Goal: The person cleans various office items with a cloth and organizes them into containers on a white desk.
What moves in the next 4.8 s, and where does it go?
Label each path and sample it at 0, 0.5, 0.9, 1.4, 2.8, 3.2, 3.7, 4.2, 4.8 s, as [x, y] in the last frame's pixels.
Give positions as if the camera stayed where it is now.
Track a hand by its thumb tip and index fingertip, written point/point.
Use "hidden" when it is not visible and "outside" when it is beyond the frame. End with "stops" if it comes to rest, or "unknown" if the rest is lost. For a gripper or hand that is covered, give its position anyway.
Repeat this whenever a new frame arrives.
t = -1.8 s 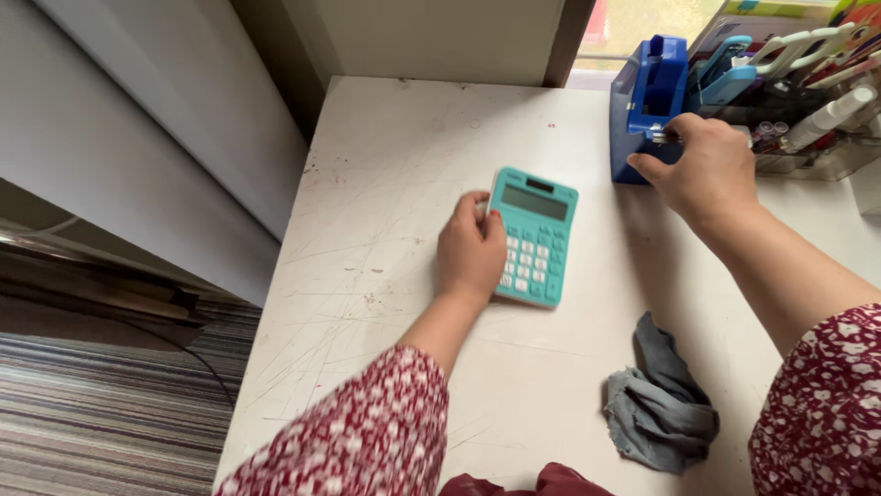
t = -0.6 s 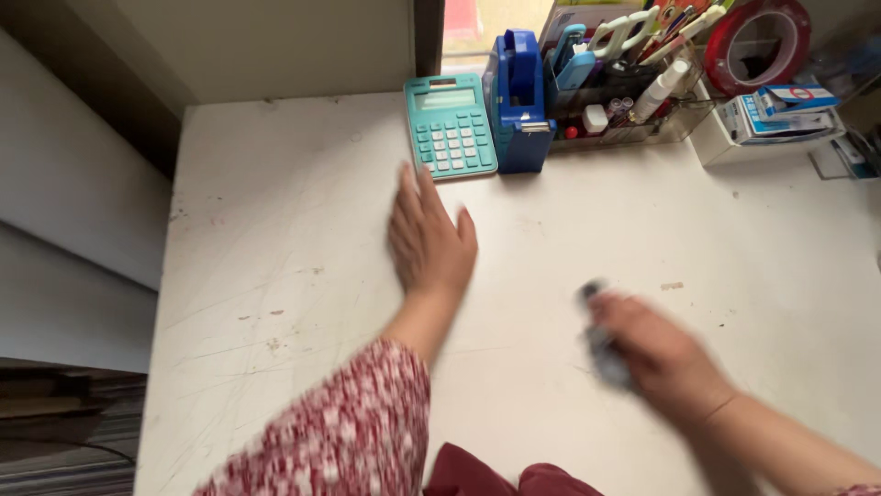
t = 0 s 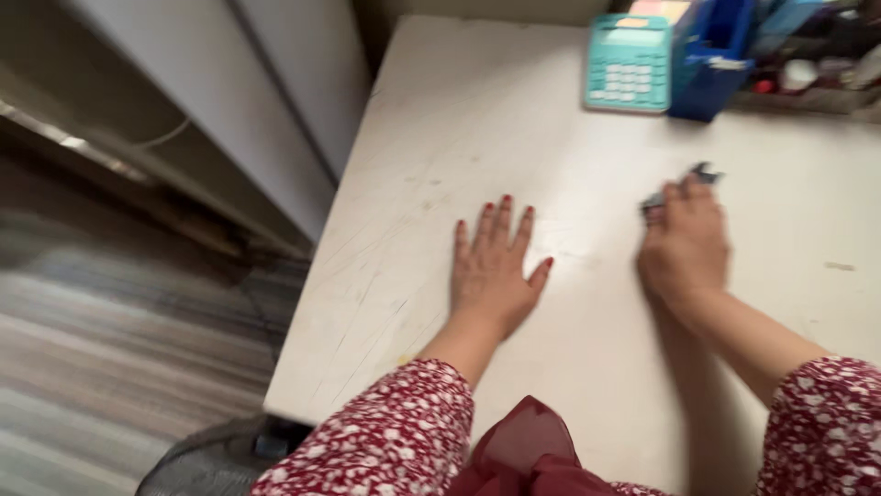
gray cleaning cloth: [677, 193] [833, 277] [735, 326] [766, 348] [505, 309] outside outside stops
clear spray bottle with blue trigger: hidden hidden hidden outside outside outside outside outside [828, 349]
left hand: [551, 259]/[529, 205] [513, 282]/[463, 241] [609, 346]/[548, 296] [708, 346]/[698, 328] [487, 264]/[470, 228] [731, 380]/[730, 290] [821, 433]/[790, 302] [762, 364]/[747, 278] [489, 303]/[437, 253]
right hand: [656, 215]/[660, 190] [825, 283]/[816, 253] [727, 352]/[721, 330] [801, 297]/[778, 276] [506, 348]/[495, 300] outside outside outside [756, 240]/[748, 204]

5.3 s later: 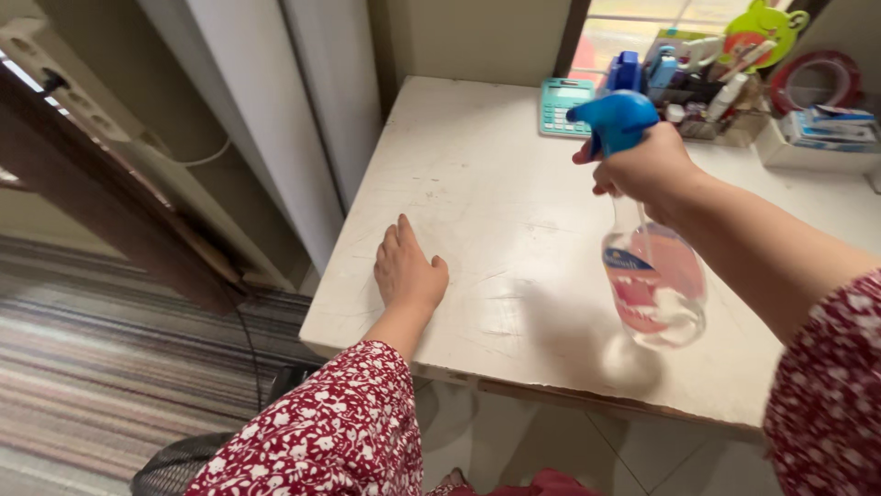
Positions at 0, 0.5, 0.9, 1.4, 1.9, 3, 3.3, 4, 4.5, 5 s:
clear spray bottle with blue trigger: [644, 245] outside outside outside outside [761, 216] [769, 223] stops
left hand: [436, 260]/[398, 216] [519, 265]/[481, 216] [656, 303]/[625, 242] [802, 352]/[787, 280] [833, 317]/[804, 245] [838, 282]/[845, 259] outside outside outside outside
right hand: [599, 176]/[587, 146] [859, 272]/[846, 236] outside outside outside [754, 181]/[753, 157] outside/[855, 199] outside outside outside

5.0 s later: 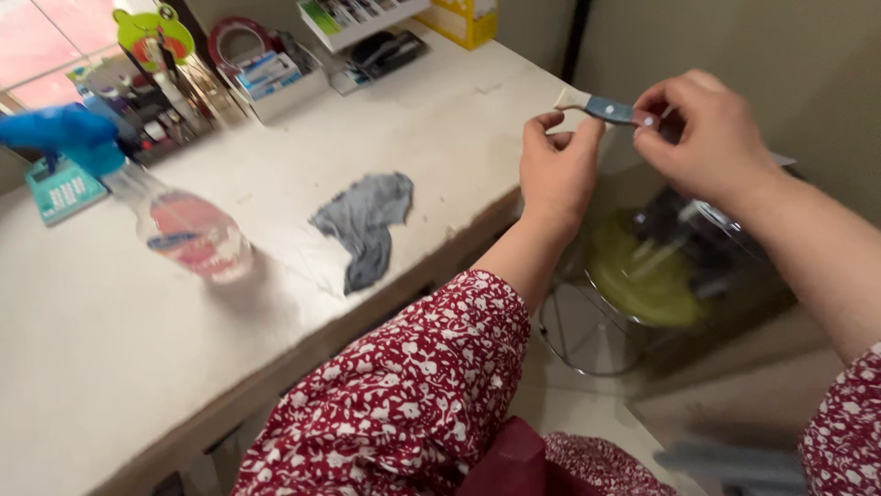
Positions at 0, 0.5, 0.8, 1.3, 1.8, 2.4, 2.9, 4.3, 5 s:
knife with blue handle: [636, 118] outside outside outside outside outside outside hidden hidden
left hand: [595, 124]/[557, 118] outside outside outside outside outside outside outside [377, 478]/[303, 465]
right hand: [640, 133]/[641, 115] outside outside outside outside outside outside outside [458, 421]/[429, 389]

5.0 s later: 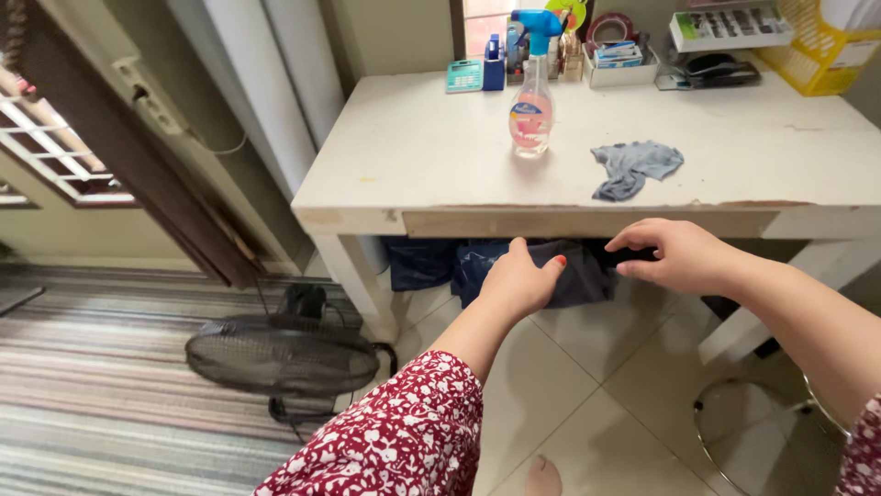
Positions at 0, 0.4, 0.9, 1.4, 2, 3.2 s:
gray cleaning cloth: [635, 165] [635, 165] [616, 179] [598, 175] [360, 180] [387, 162]
clear spray bottle with blue trigger: [533, 99] [533, 99] [533, 99] [483, 107] [321, 78] [288, 81]
left hand: [562, 262]/[519, 246] [531, 194]/[510, 185] [530, 126]/[494, 93] [495, 103]/[481, 95] [334, 74]/[313, 73] [304, 79]/[281, 72]
right hand: [622, 274]/[613, 253] [626, 170]/[651, 156] [595, 172]/[620, 165] [580, 174]/[608, 167] [362, 203]/[351, 190] [374, 144]/[366, 137]

